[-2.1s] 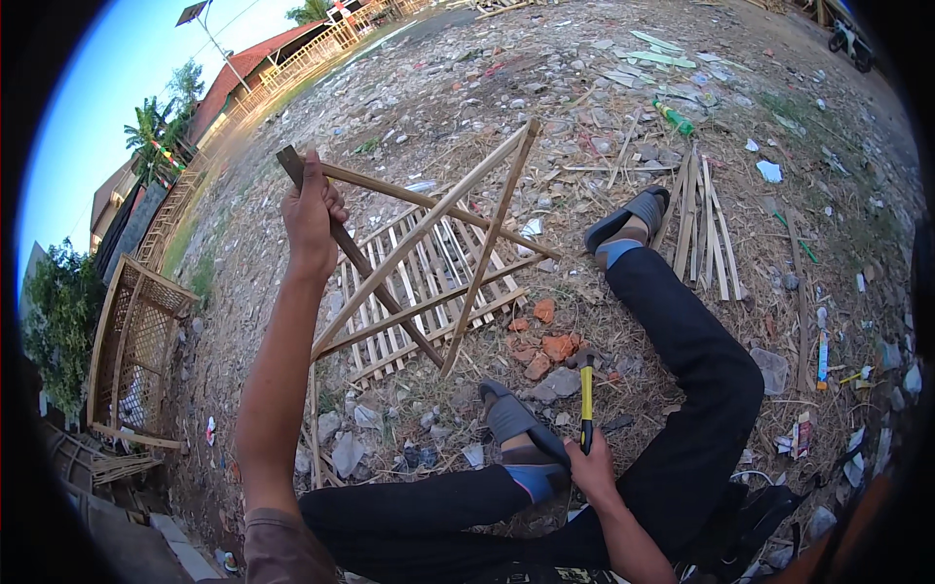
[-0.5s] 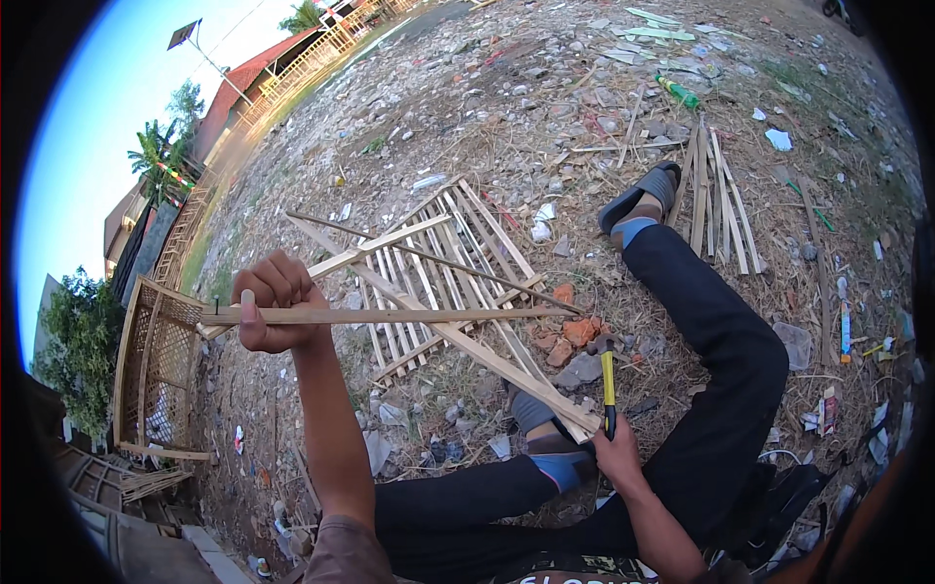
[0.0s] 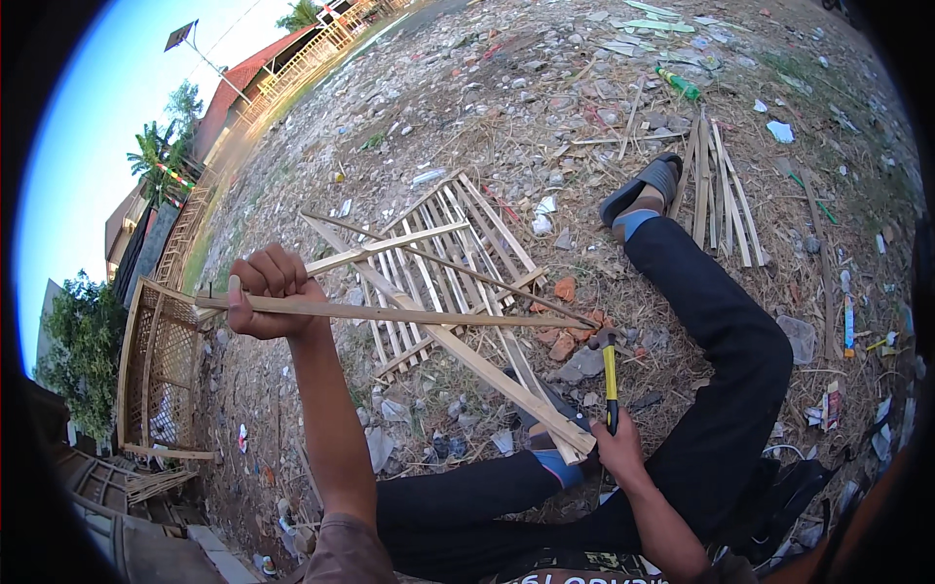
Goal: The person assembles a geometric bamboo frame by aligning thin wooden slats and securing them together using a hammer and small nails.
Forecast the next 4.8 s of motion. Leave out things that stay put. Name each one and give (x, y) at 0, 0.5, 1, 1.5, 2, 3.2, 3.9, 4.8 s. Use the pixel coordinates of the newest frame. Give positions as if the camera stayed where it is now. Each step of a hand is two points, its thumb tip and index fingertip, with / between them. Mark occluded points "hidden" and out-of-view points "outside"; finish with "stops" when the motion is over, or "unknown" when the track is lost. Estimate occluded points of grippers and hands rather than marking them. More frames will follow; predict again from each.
star-shaped bamboo frame: (416, 299) (450, 217) (456, 214) (435, 210) (455, 309) (494, 354) (512, 349) (460, 279)
yellow and black claw hammer: (611, 381) (609, 379) (611, 381) (611, 384) (617, 380) (626, 377) (623, 372) (643, 363)
left hand: (230, 284)/(257, 296) (245, 164)/(266, 178) (280, 170)/(291, 198) (267, 178)/(285, 209) (262, 201)/(296, 222) (334, 272)/(357, 278) (409, 299)/(415, 295) (377, 293)/(371, 282)
right hand: (592, 424)/(605, 424) (591, 423)/(604, 425) (593, 424)/(606, 425) (592, 423)/(603, 425) (597, 422)/(606, 425) (601, 422)/(610, 414) (587, 420)/(606, 403) (613, 388)/(620, 394)

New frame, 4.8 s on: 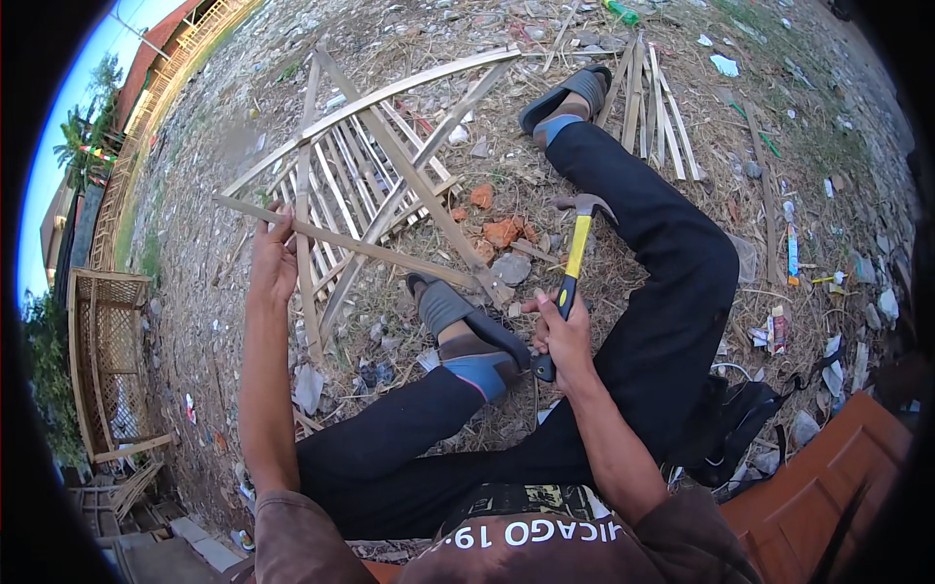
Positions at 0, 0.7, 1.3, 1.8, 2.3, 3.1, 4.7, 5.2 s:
star-shaped bamboo frame: (373, 190) (449, 234) (464, 242) (464, 240) (473, 234) (476, 224) (497, 246) (497, 246)
yellow and black claw hammer: (573, 267) (607, 269) (589, 283) (604, 287) (639, 285) (621, 293) hidden (605, 283)
left hand: (286, 213)/(282, 204) (402, 255)/(390, 253) (424, 266)/(415, 269) (421, 267)/(425, 270) (431, 259)/(440, 266) (443, 261)/(455, 264) (483, 282)/(482, 300) (486, 300)/(451, 293)
right hand: (541, 294)/(550, 301) (558, 302)/(574, 301) (546, 322)/(561, 318) (562, 318)/(575, 316) (592, 327)/(606, 322) (577, 332)/(590, 328) unknown

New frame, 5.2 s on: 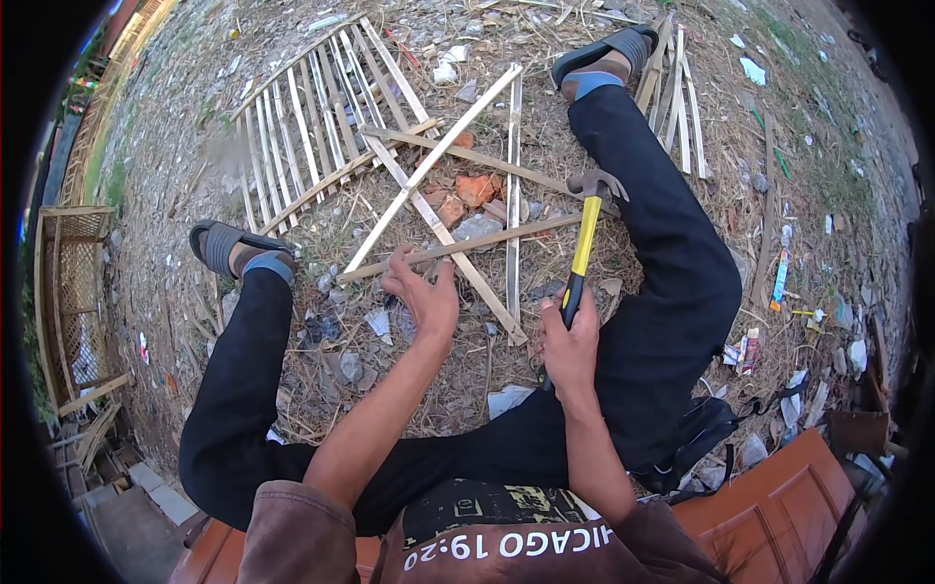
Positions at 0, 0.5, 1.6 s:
yellow and black claw hammer: (580, 266) (557, 159) (541, 189)
left hand: (445, 263)/(407, 250) (415, 208)/(391, 196) (356, 167)/(359, 152)
right hand: (542, 301)/(554, 298) (564, 193)/(576, 181) (735, 258)/(730, 251)

